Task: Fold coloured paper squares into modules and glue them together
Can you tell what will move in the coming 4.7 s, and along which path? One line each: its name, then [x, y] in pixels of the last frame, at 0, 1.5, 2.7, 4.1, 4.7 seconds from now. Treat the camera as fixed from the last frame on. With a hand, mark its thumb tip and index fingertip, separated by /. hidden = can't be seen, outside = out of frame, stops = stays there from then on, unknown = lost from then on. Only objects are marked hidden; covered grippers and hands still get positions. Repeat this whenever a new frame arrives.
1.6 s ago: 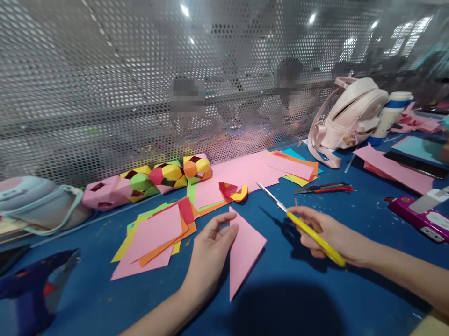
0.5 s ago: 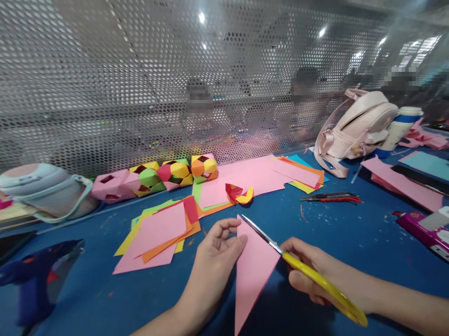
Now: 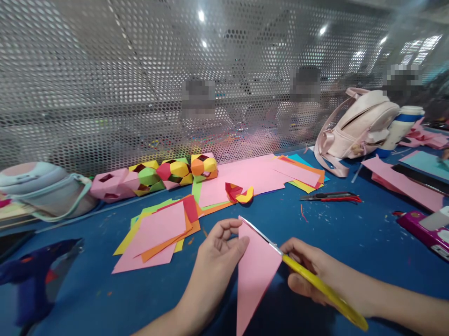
pink paper square: [255, 268] [260, 273] [221, 242] [241, 235] [249, 235]
scissors with yellow and red handles: [300, 269] [300, 274] [325, 197] [324, 210] [324, 210]
left hand: [252, 234]/[242, 225] [259, 244]/[247, 235] [223, 218]/[214, 206] [237, 236]/[232, 215] [233, 231]/[232, 220]
right hand: [281, 274]/[282, 267] [275, 277]/[287, 275] [283, 217]/[290, 199] [253, 224]/[258, 228] [260, 226]/[265, 226]

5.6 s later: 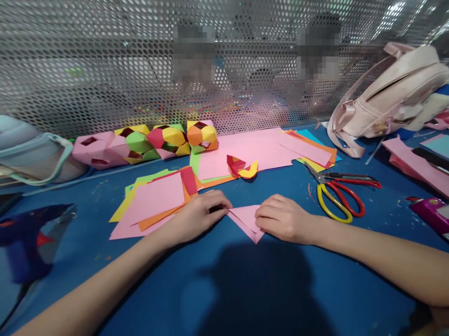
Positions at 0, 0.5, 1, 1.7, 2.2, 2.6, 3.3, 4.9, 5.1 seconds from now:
left hand: [229, 209]/[234, 214] [228, 210]/[233, 215] [227, 209]/[231, 214] [225, 209]/[229, 215] [226, 208]/[229, 214] [225, 209]/[229, 215] [249, 233]/[249, 246] [274, 274]/[264, 242] [274, 274]/[264, 247]
right hand: [260, 224]/[260, 226] [257, 233]/[262, 237] [259, 237]/[266, 239] [263, 239]/[266, 240] [265, 244]/[266, 243] [266, 247]/[266, 244] [271, 253]/[271, 250] [272, 242]/[261, 245] [260, 212]/[249, 210]

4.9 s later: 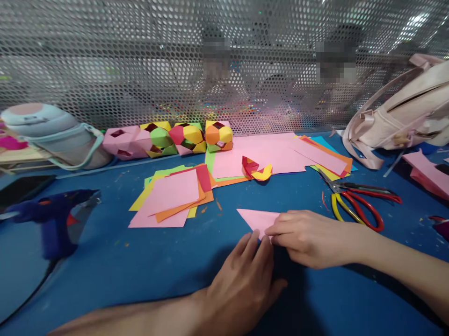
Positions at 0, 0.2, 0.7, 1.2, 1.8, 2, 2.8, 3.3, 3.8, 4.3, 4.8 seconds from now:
pink paper square: [261, 221] [264, 224] [264, 224] [263, 224] [268, 228] [272, 232] [274, 234] [270, 229] [267, 230] [274, 232] [273, 233]
left hand: [286, 281]/[275, 247] [285, 282]/[275, 253] [285, 280]/[276, 254] [285, 280]/[278, 256] [286, 279]/[284, 248] [287, 280]/[278, 250] [289, 282]/[277, 255] [287, 283]/[277, 261] [288, 285]/[279, 255] stops
right hand: [285, 249]/[273, 250] [274, 216]/[262, 213] [263, 213]/[254, 214] [262, 214]/[251, 214] [260, 216]/[254, 216] [264, 218]/[255, 216] [255, 213]/[254, 217] [272, 212]/[269, 201] [269, 218]/[265, 219] [233, 196]/[234, 197] [249, 197]/[249, 196]

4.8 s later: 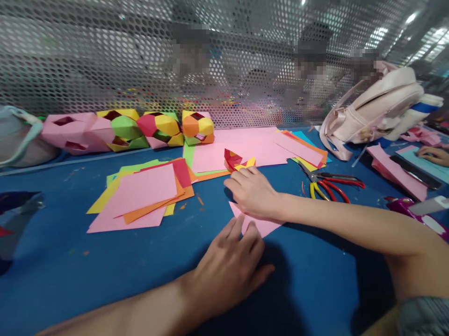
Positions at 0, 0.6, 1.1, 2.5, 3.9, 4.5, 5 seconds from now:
pink paper square: [257, 223] [260, 221] [254, 223] [263, 212] [262, 223] [258, 225] [253, 215]
left hand: [270, 266]/[260, 243] [269, 254]/[263, 229] [253, 227]/[244, 216] [249, 211]/[243, 218] [233, 219]/[248, 211] [250, 215]/[247, 222] [252, 208]/[244, 197]
right hand: [233, 190]/[232, 189] [279, 194]/[272, 192] [274, 226]/[274, 222] [276, 206]/[270, 205] [284, 208]/[283, 213] [277, 203]/[272, 191] [268, 206]/[268, 198]

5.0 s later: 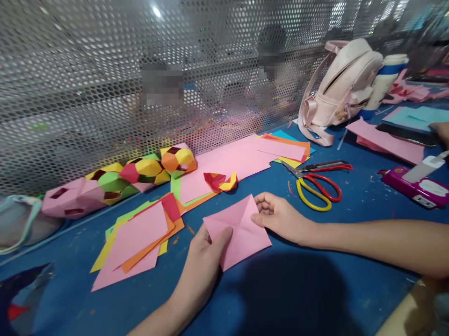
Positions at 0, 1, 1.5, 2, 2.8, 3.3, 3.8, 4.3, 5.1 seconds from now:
pink paper square: [239, 231] [240, 237] [238, 233] [227, 226] [228, 226] [228, 228] [230, 229] [234, 239] [230, 244]
left hand: [234, 225]/[230, 213] [233, 226]/[234, 223] [239, 224]/[237, 222] [226, 219]/[226, 211] [229, 220]/[229, 212] [225, 221]/[224, 212] [224, 222]/[226, 213] [228, 222]/[237, 222] [229, 222]/[231, 234]
right hand: [251, 218]/[251, 208] [254, 225]/[251, 217] [253, 225]/[248, 215] [248, 221]/[241, 213] [234, 219]/[235, 215] [235, 217]/[237, 215] [242, 209]/[245, 209] [231, 211]/[237, 213] [235, 220]/[230, 226]

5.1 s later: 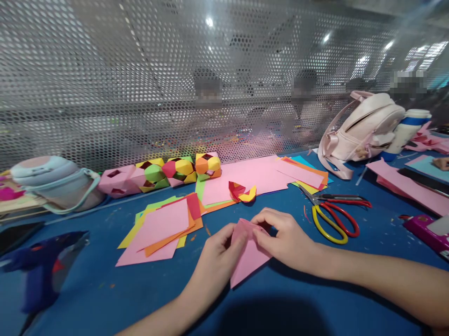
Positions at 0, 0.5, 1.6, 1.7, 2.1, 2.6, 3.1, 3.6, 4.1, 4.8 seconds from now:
left hand: [249, 231]/[248, 244] [248, 232]/[244, 248] [241, 249]/[257, 239] [245, 245]/[257, 241] [253, 240]/[257, 242] [248, 243]/[256, 233] [248, 235]/[257, 230] [253, 236]/[260, 237] [250, 238]/[252, 242] [252, 240]/[255, 248]
right hand: [256, 230]/[251, 235] [255, 232]/[253, 235] [261, 235]/[250, 245] [260, 236]/[250, 246] [258, 244]/[246, 244] [258, 232]/[254, 237] [259, 229]/[255, 234] [255, 237]/[250, 231] [258, 230]/[255, 234] [255, 234]/[252, 243]

